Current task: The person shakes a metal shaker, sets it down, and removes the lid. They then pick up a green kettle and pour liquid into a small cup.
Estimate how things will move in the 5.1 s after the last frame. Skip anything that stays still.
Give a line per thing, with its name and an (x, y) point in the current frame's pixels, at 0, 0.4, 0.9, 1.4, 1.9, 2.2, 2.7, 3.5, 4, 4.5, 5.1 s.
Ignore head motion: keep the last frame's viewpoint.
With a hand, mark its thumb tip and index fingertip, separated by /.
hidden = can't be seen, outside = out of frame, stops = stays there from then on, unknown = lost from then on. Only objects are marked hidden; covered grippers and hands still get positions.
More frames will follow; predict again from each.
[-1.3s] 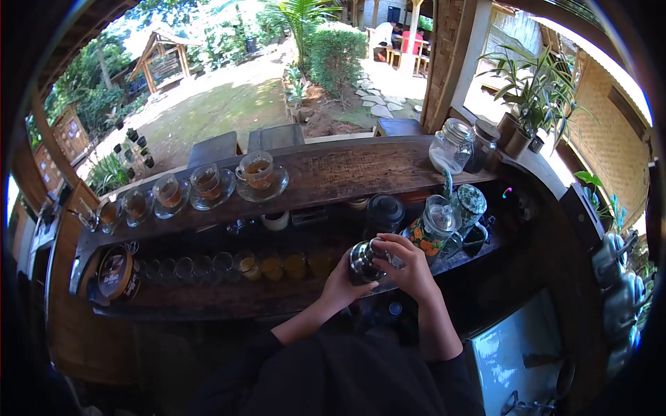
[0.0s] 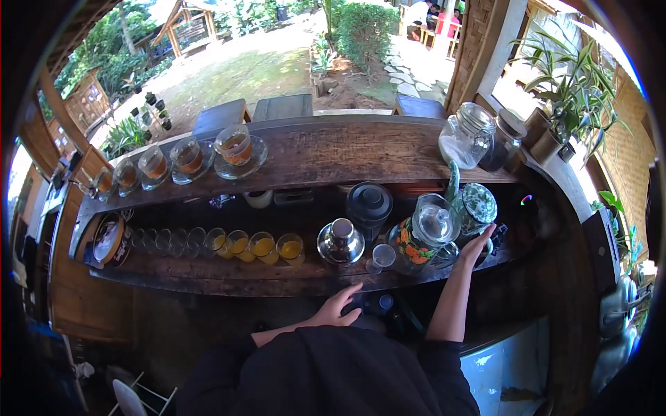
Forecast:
green mottled kettle: (471, 210) (472, 217) (479, 267) (472, 306) (452, 320) (441, 325) (433, 329) (445, 333) (484, 306) (486, 267) (485, 256)
small measuring cup (jigger): (381, 259) (381, 259) (382, 259) (390, 286) (373, 300) (367, 304) (366, 310) (355, 309) (252, 290) (200, 260) (203, 252)
left hand: (359, 311)/(361, 285) (381, 291)/(368, 257) (384, 275)/(376, 250) (386, 297)/(388, 281) (362, 309)/(368, 290) (357, 315)/(361, 296) (357, 320)/(360, 304) (352, 322)/(355, 302) (264, 302)/(255, 282) (208, 276)/(199, 264) (206, 265)/(198, 251)
right hand: (495, 226)/(486, 218) (503, 227)/(503, 218) (513, 269)/(518, 260) (498, 298)/(501, 293) (495, 304)/(502, 286) (491, 305)/(498, 287) (487, 306)/(493, 287) (499, 322)/(496, 310) (519, 312)/(521, 302) (519, 279)/(522, 275) (518, 268)/(521, 265)

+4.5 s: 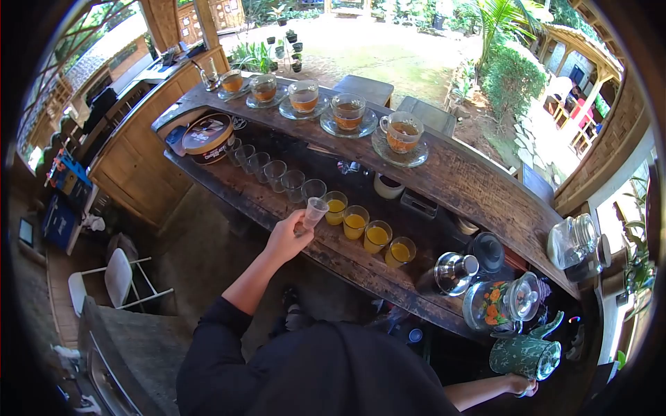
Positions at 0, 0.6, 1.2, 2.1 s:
green mottled kettle: (524, 356) (528, 348) (531, 337) (531, 334)
small measuring cup (jigger): (313, 213) (320, 207) (323, 206) (347, 213)
left hand: (311, 231)/(309, 215) (315, 220)/(314, 203) (317, 221)/(315, 204) (329, 219)/(343, 204)
right hand: (537, 381)/(539, 379) (541, 371)/(543, 371) (547, 359)/(549, 357) (553, 357)/(550, 347)

